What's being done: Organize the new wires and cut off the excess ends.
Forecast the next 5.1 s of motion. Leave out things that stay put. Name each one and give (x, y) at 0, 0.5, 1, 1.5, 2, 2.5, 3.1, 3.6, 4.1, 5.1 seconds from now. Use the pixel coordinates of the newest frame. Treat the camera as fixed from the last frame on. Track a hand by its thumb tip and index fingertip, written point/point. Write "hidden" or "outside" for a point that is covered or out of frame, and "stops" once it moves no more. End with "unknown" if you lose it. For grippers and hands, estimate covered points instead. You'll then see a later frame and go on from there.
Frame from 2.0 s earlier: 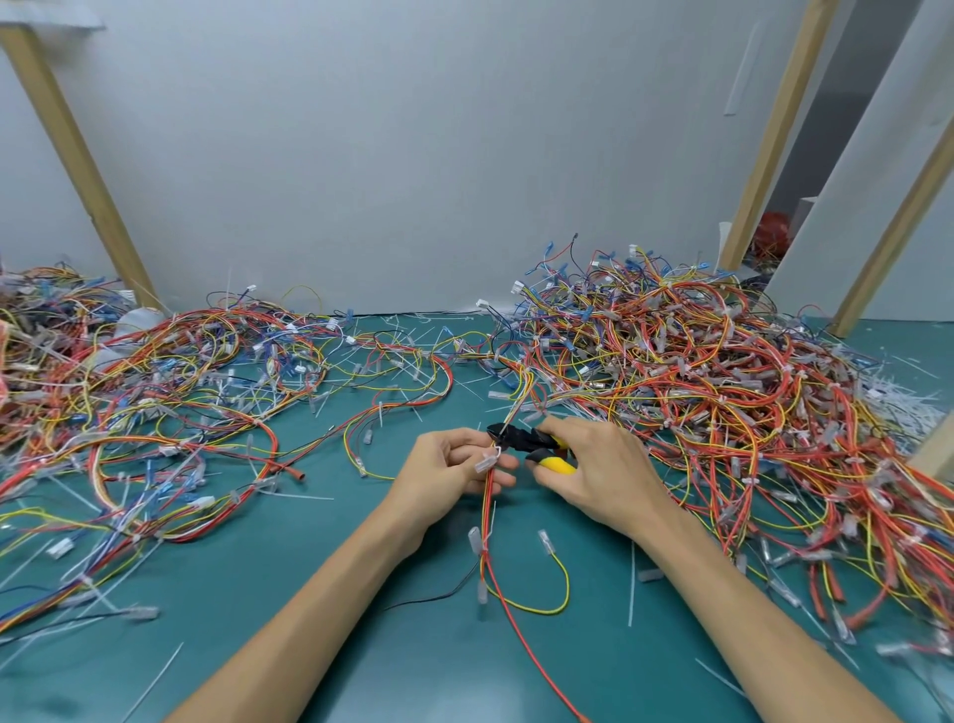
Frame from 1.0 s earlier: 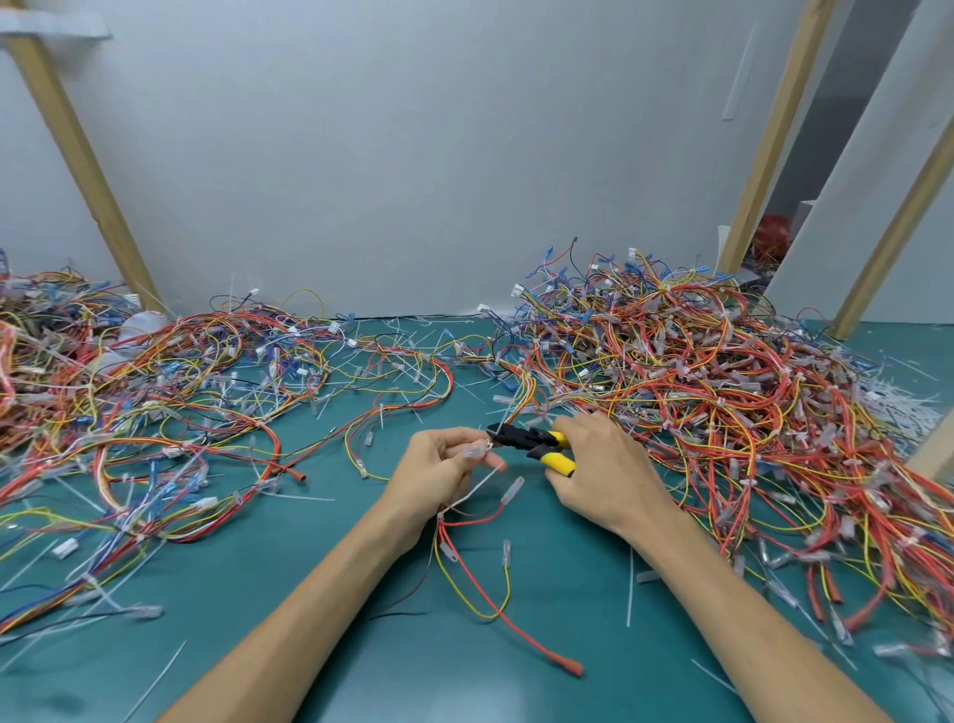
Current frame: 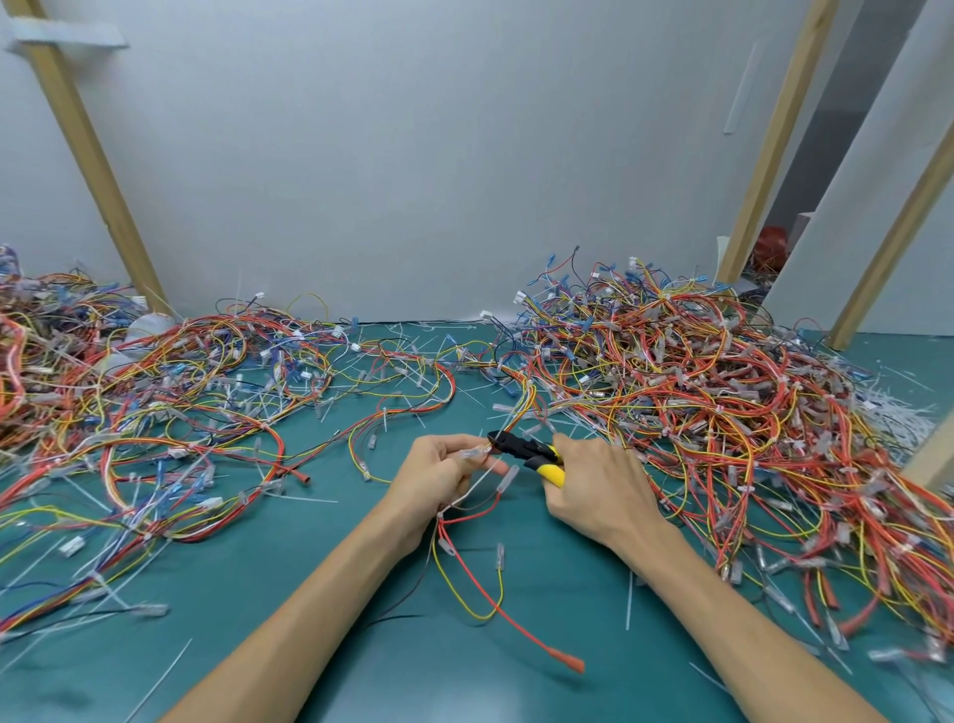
yellow and black wire cutters: (537, 456) (537, 457) (538, 458) (557, 436) (619, 410) (620, 423) (557, 434) (556, 438) (551, 444) (568, 426)
red and yellow wire harness: (459, 487) (459, 488) (460, 489) (471, 481) (478, 480) (477, 467) (491, 438) (489, 437) (481, 431) (497, 430)
left hand: (481, 454)/(497, 453) (482, 452)/(496, 453) (482, 451)/(495, 453) (492, 440)/(501, 444) (496, 443)/(497, 458) (477, 444)/(485, 429) (475, 431)/(473, 390) (469, 419)/(467, 391) (465, 413)/(426, 352) (493, 425)/(510, 452)
right hand: (544, 470)/(558, 464) (549, 473)/(562, 469) (549, 475)/(562, 473) (548, 449)/(573, 462) (580, 409)/(601, 433) (591, 401)/(581, 427) (508, 464)/(523, 458) (507, 480)/(533, 461) (505, 487)/(524, 467) (514, 442)/(524, 442)

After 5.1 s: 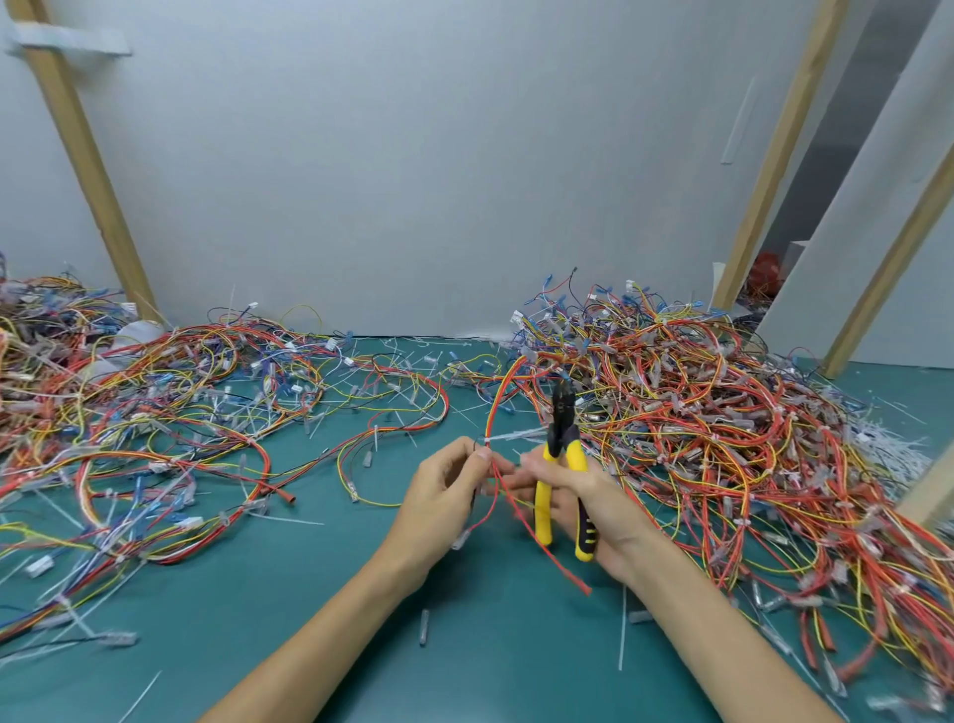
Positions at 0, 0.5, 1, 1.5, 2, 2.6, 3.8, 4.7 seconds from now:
yellow and black wire cutters: (563, 453) (627, 430) (584, 434) (551, 460) (588, 440) (565, 455) (544, 468) (539, 470)
red and yellow wire harness: (490, 455) (526, 481) (593, 509) (560, 485) (489, 476) (487, 479) (489, 479) (497, 486)
left hand: (487, 449)/(503, 478) (529, 496)/(531, 502) (589, 549)/(592, 552) (567, 495)/(558, 486) (472, 455)/(472, 490) (471, 459)/(465, 497) (475, 461)/(471, 499) (494, 471)/(480, 494)
right hand: (508, 469)/(518, 468) (580, 421)/(582, 422) (542, 448)/(544, 437) (524, 482)/(506, 486) (568, 455)/(576, 467) (552, 469)/(578, 472) (544, 490)/(553, 455) (533, 490)/(535, 459)

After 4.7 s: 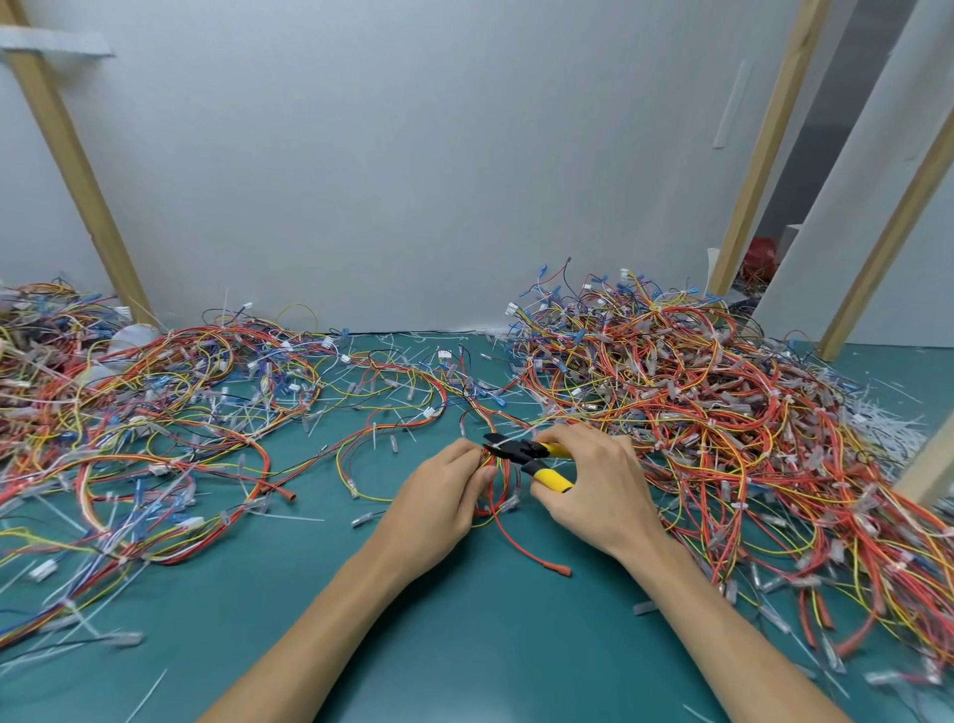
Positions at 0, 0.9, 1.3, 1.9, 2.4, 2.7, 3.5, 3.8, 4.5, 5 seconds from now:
left hand: (491, 463)/(478, 486) (489, 464)/(477, 483) (494, 466)/(483, 494) (499, 457)/(491, 488) (484, 449)/(474, 474) (486, 452)/(477, 478) (494, 461)/(482, 478) (492, 458)/(480, 476) (488, 456)/(474, 467) (486, 462)/(471, 472)
right hand: (531, 480)/(533, 450) (529, 477)/(531, 448) (523, 469)/(542, 466) (513, 472)/(544, 499) (514, 457)/(539, 485) (517, 454)/(551, 490) (515, 453)/(551, 486) (516, 455)/(553, 488) (516, 452)/(549, 487) (517, 448)/(543, 501)

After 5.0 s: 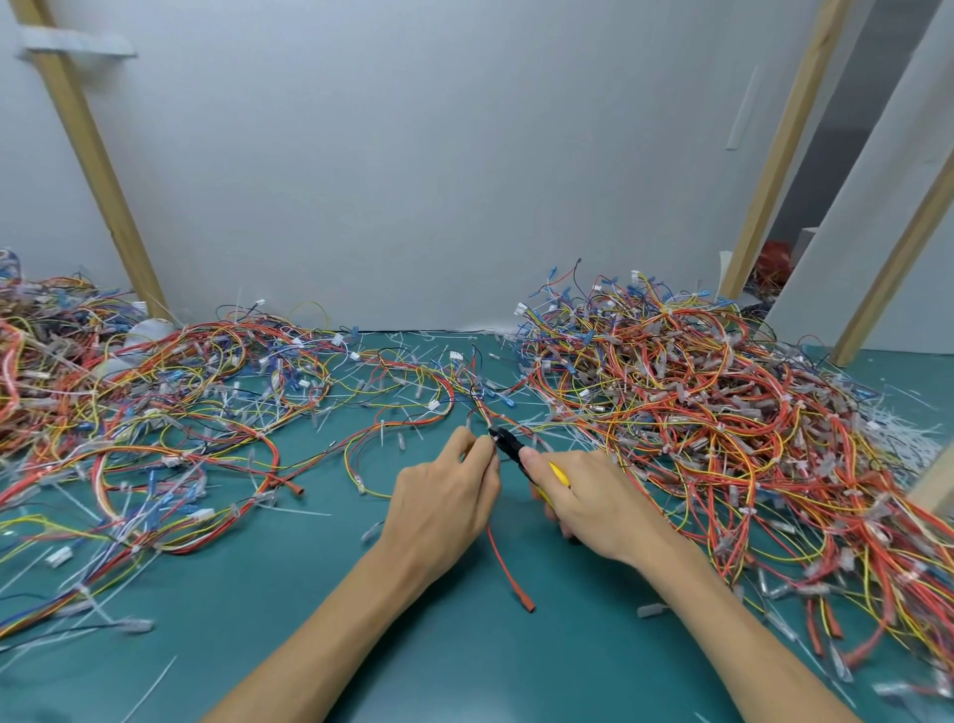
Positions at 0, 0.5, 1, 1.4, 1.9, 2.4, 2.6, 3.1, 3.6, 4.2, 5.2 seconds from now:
left hand: (493, 461)/(477, 471) (491, 447)/(480, 471) (481, 442)/(503, 486) (485, 449)/(479, 489) (495, 451)/(500, 465) (487, 445)/(489, 481) (482, 444)/(488, 478) (484, 447)/(488, 479) (488, 454)/(496, 473) (496, 456)/(487, 494) (506, 456)/(485, 494)
right hand: (524, 447)/(549, 501) (515, 457)/(527, 473) (515, 465)/(529, 462) (511, 471)/(546, 478) (526, 450)/(557, 498) (519, 458)/(550, 493) (512, 466)/(529, 475) (515, 466)/(552, 487) (517, 468)/(535, 472) (516, 467)/(544, 481) (520, 456)/(549, 474)

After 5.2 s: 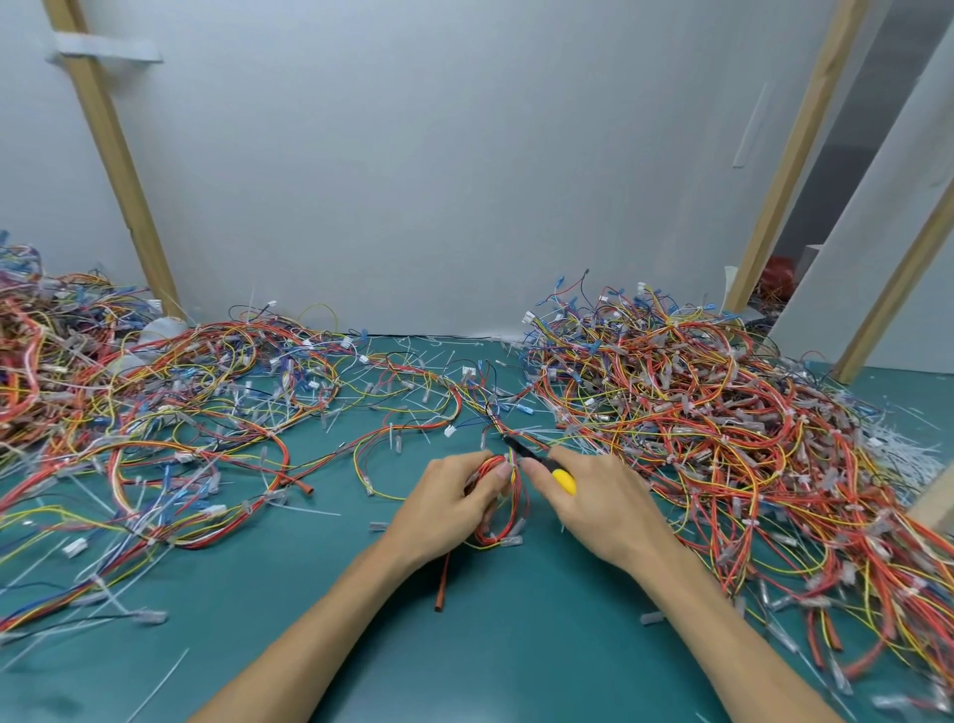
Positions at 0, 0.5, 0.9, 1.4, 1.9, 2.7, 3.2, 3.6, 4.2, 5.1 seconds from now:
yellow and black wire cutters: (550, 468) (577, 451) (571, 458) (571, 459) (580, 448) (608, 438) (610, 448) (594, 437) (593, 433) (598, 445)
red and yellow wire harness: (502, 489) (513, 505) (513, 505) (513, 499) (546, 397) (517, 338) (508, 507) (496, 522) (476, 536) (493, 526)
left hand: (514, 461)/(493, 498) (412, 398)/(421, 423) (435, 396)/(425, 406) (422, 396)/(409, 379) (430, 136)/(422, 132) (552, 64)/(552, 60) (491, 375)/(493, 376) (469, 449)/(480, 463) (439, 420)/(434, 461) (491, 528)/(481, 498)
right hand: (529, 462)/(555, 481) (557, 440)/(580, 472) (550, 449)/(574, 478) (550, 449)/(573, 477) (563, 436)/(581, 466) (598, 411)/(581, 438) (587, 427)/(577, 439) (565, 449)/(563, 417) (563, 433)/(560, 433) (572, 438)/(566, 433)

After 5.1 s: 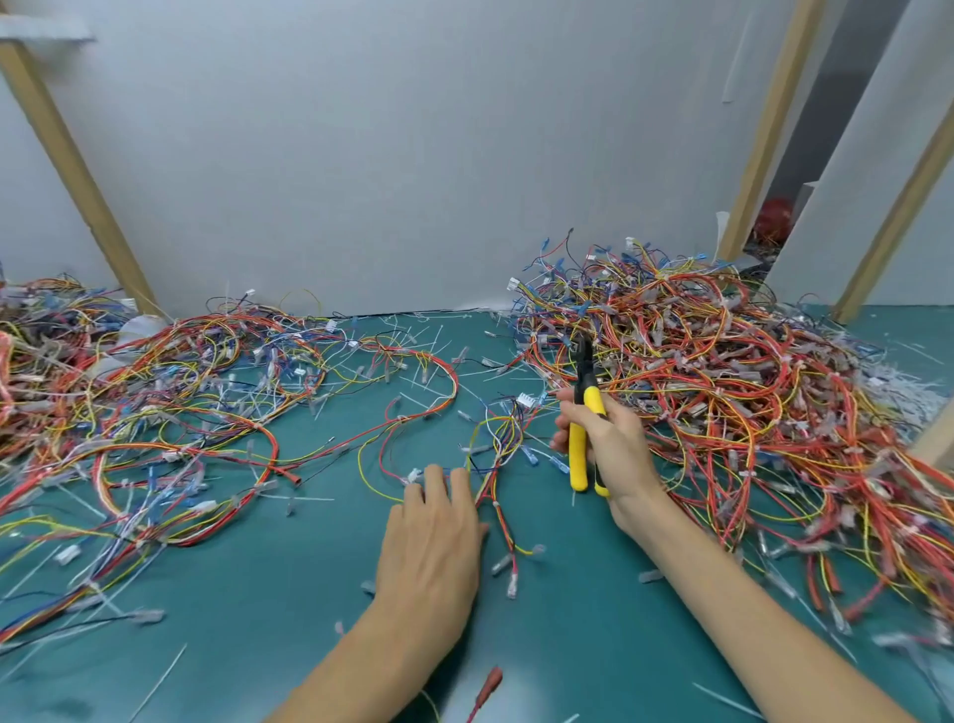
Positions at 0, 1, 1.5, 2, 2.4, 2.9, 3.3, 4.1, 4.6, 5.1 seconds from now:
yellow and black wire cutters: (587, 408) (553, 422) (561, 420) (545, 426) (543, 400) (538, 419) (535, 418) (528, 420) (524, 430) (498, 452)
red and yellow wire harness: (480, 499) (449, 462) (454, 475) (472, 474) (456, 485) stops
left hand: (481, 501)/(471, 472) (454, 442)/(470, 453) (478, 447)/(492, 480) (455, 419)/(476, 432) (433, 418)/(446, 425) (401, 475)/(433, 454) (395, 484)/(437, 461) (389, 498)/(435, 463) (462, 435)/(456, 393) (449, 426)/(461, 438)
right hand: (561, 403)/(555, 399) (526, 426)/(506, 423) (541, 415)/(505, 403) (514, 440)/(504, 426) (545, 436)/(544, 381) (542, 453)/(541, 400) (547, 460)/(544, 405) (536, 465)/(541, 411) (514, 460)/(516, 441) (495, 488)/(488, 462)

